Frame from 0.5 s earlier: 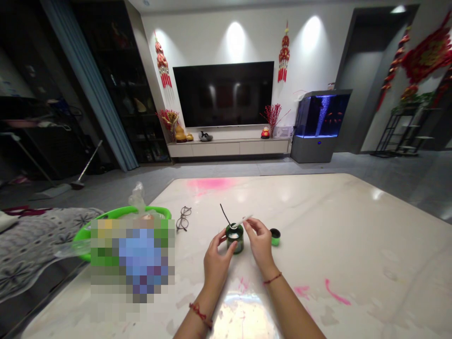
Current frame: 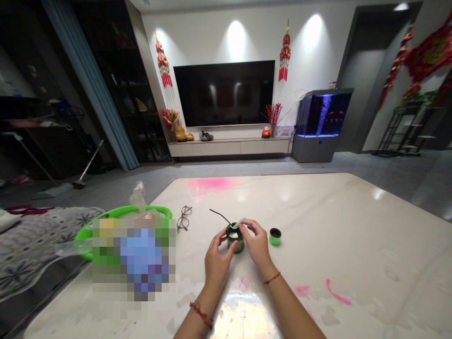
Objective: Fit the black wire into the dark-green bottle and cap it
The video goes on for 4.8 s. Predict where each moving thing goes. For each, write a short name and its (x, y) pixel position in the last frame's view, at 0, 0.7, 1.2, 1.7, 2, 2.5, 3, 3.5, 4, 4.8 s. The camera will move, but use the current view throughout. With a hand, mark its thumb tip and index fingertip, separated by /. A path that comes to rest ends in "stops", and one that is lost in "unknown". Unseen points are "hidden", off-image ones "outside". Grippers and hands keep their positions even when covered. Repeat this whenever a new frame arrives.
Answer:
dark-green glass bottle: (235, 238) (235, 238) (235, 238) (234, 238) (235, 238) (235, 238) (238, 226) (240, 218) (240, 215) (239, 211)
left hand: (236, 243)/(228, 229) (236, 242)/(227, 229) (235, 242)/(227, 229) (235, 242)/(227, 229) (231, 242)/(226, 229) (225, 245)/(228, 238) (228, 247)/(231, 240) (229, 246)/(232, 241) stops
right hand: (241, 225)/(240, 224) (242, 224)/(241, 223) (243, 230)/(236, 227) (242, 234)/(231, 224) (243, 235)/(241, 221) (235, 249)/(236, 231) (239, 238)/(242, 220) (243, 231)/(245, 215) unknown

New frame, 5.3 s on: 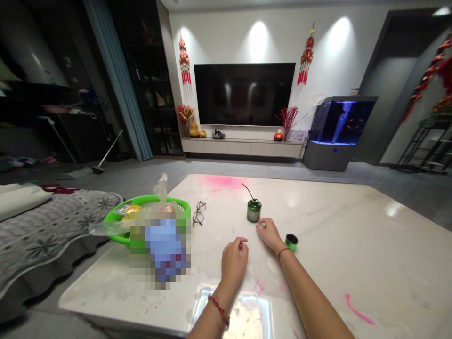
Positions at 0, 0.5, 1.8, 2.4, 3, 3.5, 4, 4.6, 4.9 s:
left hand: (245, 246)/(248, 243) (240, 242)/(236, 254) (235, 240)/(239, 242) (237, 240)/(240, 242) (238, 243)/(243, 242) (239, 244)/(244, 242) (239, 244)/(245, 242) stops
right hand: (258, 225)/(258, 224) (260, 236)/(269, 240) (257, 210)/(258, 205) (253, 204)/(253, 202) (253, 200)/(252, 204) (256, 199)/(253, 201) stops

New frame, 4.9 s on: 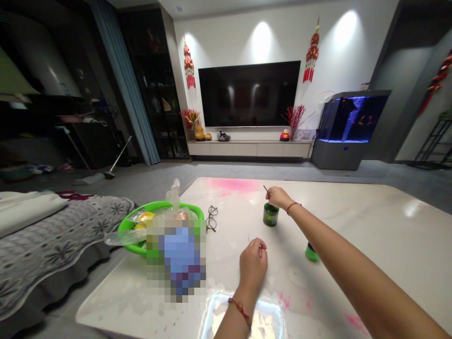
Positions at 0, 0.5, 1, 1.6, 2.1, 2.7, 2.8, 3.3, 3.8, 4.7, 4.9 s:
dark-green glass bottle: (270, 215) (270, 215) (270, 215) (270, 215) (270, 215) (270, 215) (270, 215) (270, 215) (270, 215) (272, 225) (272, 234)
thin black wire: (267, 191) (265, 192) (269, 193) (266, 189) (272, 192) (303, 183) (303, 199) (296, 266) (299, 274) stops
left hand: (258, 253)/(266, 251) (258, 251)/(265, 250) (258, 250)/(265, 250) (258, 251)/(265, 250) (258, 250)/(265, 249) (257, 249)/(263, 249) (257, 249)/(263, 248) (258, 248)/(263, 248) (258, 248)/(263, 248) (259, 247)/(261, 242) (271, 252)/(262, 230)
right hand: (272, 202)/(267, 201) (274, 199)/(273, 194) (273, 202)/(273, 203) (274, 201)/(271, 198) (272, 202)/(270, 199) (295, 187)/(295, 186) (297, 198)/(295, 198) (291, 254)/(288, 257) (296, 247)/(288, 249) (270, 227)/(271, 213) (271, 239)/(269, 222)

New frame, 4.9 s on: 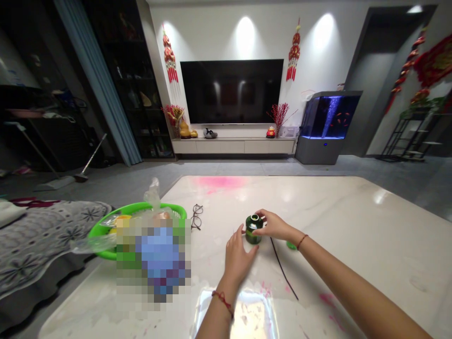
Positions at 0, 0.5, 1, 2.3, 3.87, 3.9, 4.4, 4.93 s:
shiny green bottle cap: (292, 245) (292, 245) (285, 231) (256, 219) stops
right hand: (254, 234)/(253, 218) (286, 230)/(289, 221) (278, 225)/(280, 223) (264, 220)/(258, 211) (278, 211)/(272, 206) (278, 211)/(271, 207) (272, 213)/(266, 210) (254, 228)/(253, 216)

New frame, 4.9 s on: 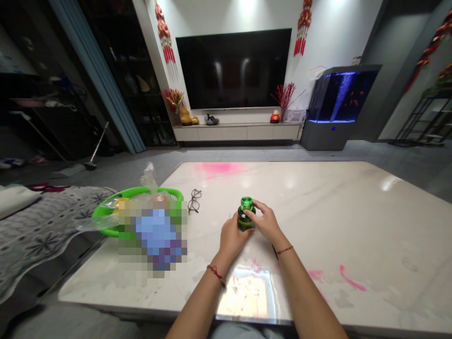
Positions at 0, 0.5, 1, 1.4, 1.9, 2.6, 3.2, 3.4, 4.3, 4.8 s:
dark-green glass bottle: (246, 218) (247, 218) (253, 222) (254, 222) (254, 222) (255, 223) (255, 223) (255, 223) (255, 225) (255, 233)
shiny green bottle cap: (246, 203) (257, 212) stops
left hand: (252, 231)/(244, 214) (252, 235)/(248, 221) (253, 237)/(248, 218) (244, 236)/(247, 224) (242, 241)/(248, 223) (241, 235)/(235, 252) (230, 220)/(235, 248) (234, 222)/(233, 245) (243, 244)/(246, 217) (242, 234)/(247, 228)
right hand: (246, 212)/(246, 201) (242, 226)/(245, 205) (258, 231)/(259, 213) (263, 232)/(261, 215) (266, 234)/(260, 217) (280, 220)/(291, 235) (295, 215)/(291, 243) (287, 213)/(286, 237) (254, 232)/(260, 212) (257, 227)/(258, 218)

